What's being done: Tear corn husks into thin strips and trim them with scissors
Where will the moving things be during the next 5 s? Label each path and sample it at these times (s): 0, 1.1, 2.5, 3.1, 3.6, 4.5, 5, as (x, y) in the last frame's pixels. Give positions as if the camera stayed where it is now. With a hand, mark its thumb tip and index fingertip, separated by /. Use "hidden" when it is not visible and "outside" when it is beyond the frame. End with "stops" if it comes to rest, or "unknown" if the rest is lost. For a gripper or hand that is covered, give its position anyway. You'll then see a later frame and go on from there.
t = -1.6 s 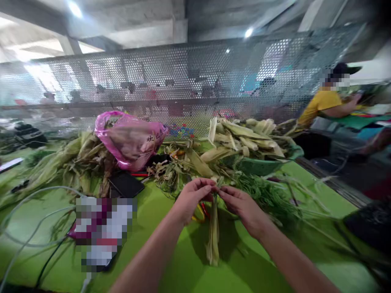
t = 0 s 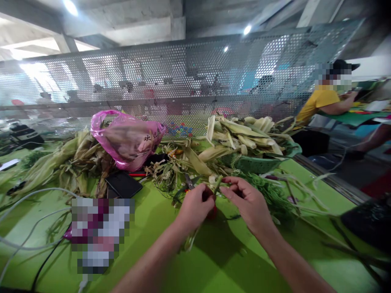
pale green corn husk strips: (205, 208) (178, 193) (184, 192) (189, 194) (176, 185) (190, 179) (208, 182)
scissors with yellow and red handles: (206, 210) (197, 202) hidden (211, 209) (235, 209) (237, 204) (238, 202)
left hand: (212, 197)/(212, 199) (184, 170)/(182, 175) (190, 172)/(189, 177) (195, 174)/(193, 180) (178, 166)/(178, 171) (179, 164)/(176, 170) (196, 179)/(196, 172)
right hand: (222, 186)/(222, 182) (218, 214)/(208, 197) unknown

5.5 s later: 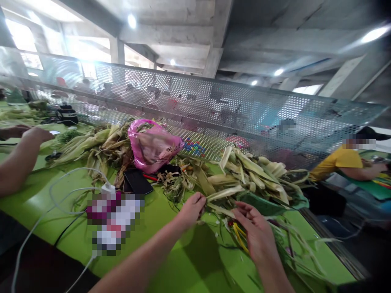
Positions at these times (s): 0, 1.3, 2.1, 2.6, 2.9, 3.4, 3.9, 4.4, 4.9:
pale green corn husk strips: (218, 201) (210, 187) (208, 188) (206, 190) (205, 191) (212, 187) (221, 187) (216, 186) (214, 183)
left hand: (209, 197)/(205, 206) (207, 195)/(202, 199) (201, 189)/(199, 191) (200, 188)/(197, 192) (199, 189)/(197, 193) (203, 189)/(200, 194) (210, 196)/(208, 200) (207, 192)/(203, 199) (205, 190)/(201, 198)
right hand: (234, 210)/(236, 203) (213, 182)/(215, 188) (209, 188)/(210, 188) (206, 199)/(204, 200) (204, 201)/(203, 202) (224, 185)/(236, 174) (222, 186)/(225, 190) (206, 197)/(206, 195) (213, 191)/(215, 192)

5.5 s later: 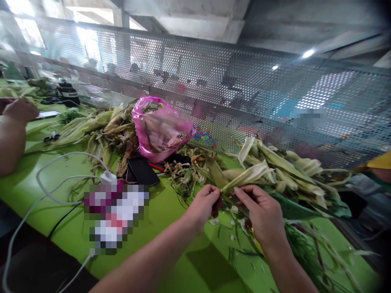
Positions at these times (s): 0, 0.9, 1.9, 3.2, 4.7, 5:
pale green corn husk strips: (239, 180) (245, 187) (236, 188) (237, 198) (218, 186) (216, 186)
left hand: (223, 189)/(218, 196) (230, 199)/(228, 200) (232, 191)/(227, 197) (242, 201)/(238, 209) (229, 187)/(227, 193) (224, 183)/(221, 190)
right hand: (235, 189)/(236, 193) (230, 196)/(228, 193) (242, 189)/(240, 183) (246, 194)/(241, 188) (232, 193)/(222, 185) (232, 192)/(224, 180)

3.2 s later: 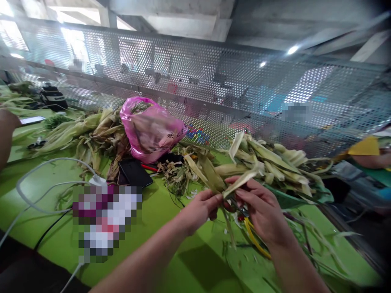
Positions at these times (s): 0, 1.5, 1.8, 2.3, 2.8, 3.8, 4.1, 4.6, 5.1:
pale green corn husk strips: (226, 193) (208, 182) (206, 182) (199, 178) (213, 192) (208, 186) (207, 186) (224, 183) (216, 182)
left hand: (230, 195)/(228, 204) (218, 183)/(217, 188) (213, 179)/(211, 185) (201, 175)/(202, 181) (220, 201)/(220, 204) (211, 181)/(211, 186) (211, 182)/(208, 185) (222, 193)/(221, 196) (215, 187)/(215, 193)
right hand: (234, 188)/(230, 182) (221, 188)/(212, 181) (222, 187)/(214, 176) (207, 199)/(205, 196) (212, 199)/(210, 188) (217, 197)/(213, 192) (216, 199)/(210, 193) (225, 187)/(227, 186) (221, 186)/(219, 187)

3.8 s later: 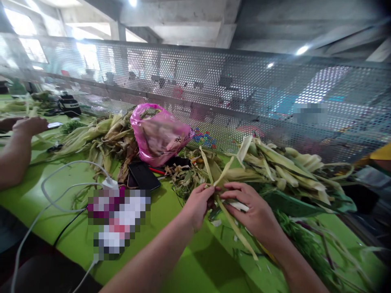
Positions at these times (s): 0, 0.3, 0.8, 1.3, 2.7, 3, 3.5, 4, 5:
pale green corn husk strips: (217, 191) (216, 190) (233, 188) (225, 186) (232, 188) (233, 188) (230, 187) (225, 188) (228, 193)
left hand: (220, 186)/(220, 191) (219, 187)/(216, 190) (231, 198)/(230, 201) (224, 192)/(223, 198) (226, 198)/(226, 199) (225, 197)/(223, 202) unknown
right hand: (226, 203)/(222, 197) (225, 204)/(219, 197) (234, 192)/(236, 191) (230, 191)/(228, 192) (230, 193)/(235, 195) (230, 192)/(231, 196) (229, 195)/(228, 195) (232, 190)/(229, 192) (230, 199)/(230, 202)

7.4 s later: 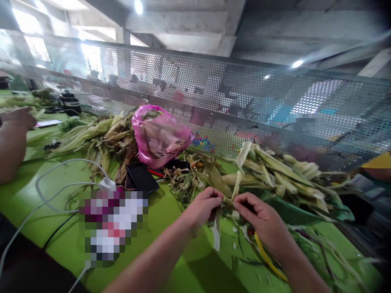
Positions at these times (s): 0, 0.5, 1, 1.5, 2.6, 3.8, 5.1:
pale green corn husk strips: (227, 202) (226, 202) (227, 201) (231, 198) (226, 190) (232, 198) (230, 198)
left hand: (225, 200)/(222, 201) (225, 205)/(222, 201) (224, 205)/(221, 200) (227, 203)/(220, 202) (222, 195)/(218, 193) (230, 207)/(233, 208) (229, 195)/(218, 202)
right hand: (233, 202)/(233, 207) (231, 202)/(231, 206) (236, 203)/(234, 198) (240, 200)/(238, 191) (229, 203)/(233, 211) (234, 199)/(227, 198) (240, 195)/(232, 200)

